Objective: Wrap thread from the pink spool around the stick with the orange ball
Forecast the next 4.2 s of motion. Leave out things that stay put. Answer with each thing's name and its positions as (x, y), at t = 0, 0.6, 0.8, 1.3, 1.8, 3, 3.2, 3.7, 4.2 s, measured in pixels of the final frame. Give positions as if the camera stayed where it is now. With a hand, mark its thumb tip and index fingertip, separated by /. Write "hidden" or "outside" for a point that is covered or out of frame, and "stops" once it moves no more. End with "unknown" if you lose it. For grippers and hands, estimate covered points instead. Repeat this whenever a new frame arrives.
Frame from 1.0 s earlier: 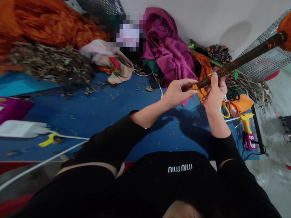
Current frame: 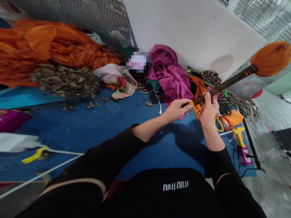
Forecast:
wrapped stick with orange ball: (216, 91) (209, 85) (207, 90) (205, 97) (203, 102) (199, 108) (197, 101) (191, 103) (203, 100)
needle with dark thread: hidden (200, 100) (196, 100) (197, 101) (197, 96) (198, 95) (222, 95) (251, 101) (238, 104)
left hand: (192, 107)/(194, 106) (190, 101)/(192, 100) (189, 102)/(191, 100) (189, 105)/(191, 103) (189, 108)/(191, 107) (187, 109)/(191, 106) (184, 104)/(187, 100) (177, 103)/(180, 100) (178, 104)/(182, 102)
right hand: (208, 90)/(205, 96) (204, 93)/(199, 99) (201, 96)/(194, 100) (199, 101)/(194, 101) (199, 95)/(193, 95) (200, 93)/(196, 97) (226, 92)/(224, 99) (256, 100)/(253, 103) (235, 103)/(235, 102)

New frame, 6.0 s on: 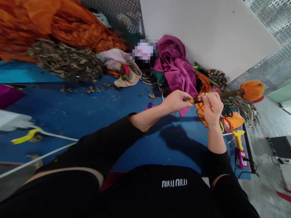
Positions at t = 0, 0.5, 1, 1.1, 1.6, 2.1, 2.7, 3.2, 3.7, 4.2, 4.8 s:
wrapped stick with orange ball: (207, 98) (205, 103) (202, 107) (202, 107) (200, 107) (193, 93) (192, 97) (215, 78) (213, 83) (213, 89) (207, 96)
needle with dark thread: (200, 99) (201, 96) (200, 95) (199, 94) (199, 96) (247, 98) (226, 92) (209, 87) (200, 97) (199, 99) (201, 96)
left hand: (191, 106)/(193, 104) (190, 108)/(193, 105) (188, 108)/(192, 102) (188, 108)/(192, 101) (189, 108)/(193, 104) (180, 94)/(184, 91) (175, 97)/(178, 95) (188, 93)/(191, 90) (192, 98)/(193, 96) (193, 101)/(196, 98) (190, 103)/(192, 99)
right hand: (203, 96)/(198, 101) (201, 96)/(197, 102) (200, 92)/(195, 98) (199, 92)/(196, 99) (200, 92)/(198, 101) (251, 97)/(247, 103) (250, 101)/(242, 104) (212, 92)/(209, 90) (205, 98)/(198, 105) (202, 97)/(199, 107) (203, 97)/(199, 104)

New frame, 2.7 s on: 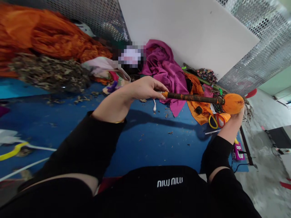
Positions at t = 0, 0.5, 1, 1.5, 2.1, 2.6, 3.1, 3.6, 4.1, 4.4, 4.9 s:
wrapped stick with orange ball: (182, 97) (200, 75) (199, 80) (201, 86) (197, 94) (197, 93) (197, 95) (198, 95) (194, 101) (192, 103) (191, 105)
needle with dark thread: (215, 89) (198, 85) (187, 95) (187, 97) (188, 94) (190, 96) (189, 95) (191, 94) (188, 93) stops
left hand: (164, 98)/(168, 96) (175, 93)/(179, 89) (181, 97)/(182, 95) (183, 100)/(186, 97) (181, 102)/(183, 99) (181, 104)/(182, 101) (182, 106)/(184, 103) (181, 105)/(183, 104) (180, 106)/(182, 104) (180, 106)/(182, 101) (180, 106)/(183, 100)
right hand: (240, 95)/(233, 98) (201, 89)/(198, 88) (191, 96)/(187, 104) (189, 95)/(188, 105) (190, 94)/(188, 102) (193, 100)/(189, 107) (190, 97)/(186, 104) (194, 95)/(190, 102) (189, 93)/(186, 101) (189, 91)/(186, 98) (190, 90)/(186, 98)

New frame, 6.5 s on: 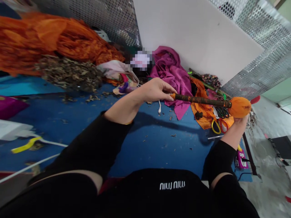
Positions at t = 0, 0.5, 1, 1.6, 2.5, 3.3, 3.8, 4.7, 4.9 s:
wrapped stick with orange ball: (190, 99) (208, 84) (206, 86) (204, 92) (201, 99) (196, 106) (192, 106) (198, 96) (205, 91)
needle with dark thread: (206, 94) (202, 93) (195, 97) (190, 101) (191, 98) (192, 96) (193, 96) (213, 95) (216, 94)
left hand: (172, 99)/(177, 96) (185, 100)/(188, 96) (186, 101)/(189, 97) (187, 103)/(188, 102) (186, 107)/(186, 106) (183, 108)/(186, 104) (182, 106)/(185, 105) (175, 100)/(178, 96) (181, 100)/(184, 95)
right hand: (244, 99)/(240, 104) (200, 93)/(197, 92) (204, 98)/(196, 104) (194, 97)/(191, 105) (195, 98)/(188, 103) (193, 93)/(188, 99) (194, 92)/(191, 100) unknown

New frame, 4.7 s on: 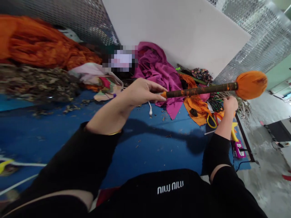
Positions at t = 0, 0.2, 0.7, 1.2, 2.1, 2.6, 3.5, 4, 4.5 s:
wrapped stick with orange ball: (189, 92) (195, 86) (193, 79) (196, 85) (193, 95) (190, 99) (185, 103) (174, 92) (176, 92)
needle with dark thread: (205, 89) (208, 89) (180, 94) (181, 97) (183, 95) (180, 93) (180, 92) (227, 87) (214, 89)
left hand: (165, 99)/(167, 95) (171, 99)/(174, 93) (173, 96)/(174, 92) (179, 99)/(179, 95) (177, 104)/(178, 101) (176, 105)/(178, 100) (174, 104)/(178, 103) (162, 94)/(166, 90) (161, 95)/(164, 91)

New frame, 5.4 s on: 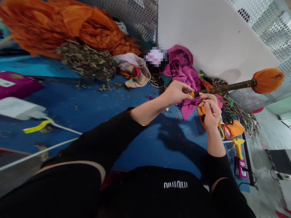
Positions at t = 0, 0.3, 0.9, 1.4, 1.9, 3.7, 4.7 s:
wrapped stick with orange ball: (216, 90) (216, 91) (211, 100) (204, 106) (201, 109) (206, 93) (214, 93)
left hand: (194, 99)/(195, 96) (195, 101)/(196, 98) (193, 104)/(194, 100) (192, 107)/(194, 104) (192, 108)/(192, 105) (187, 97)/(187, 92) (195, 105)/(196, 98)
right hand: (206, 101)/(201, 107) (210, 102)/(204, 109) (205, 102)/(200, 109) (209, 99)/(202, 100) (203, 97)/(198, 99) unknown

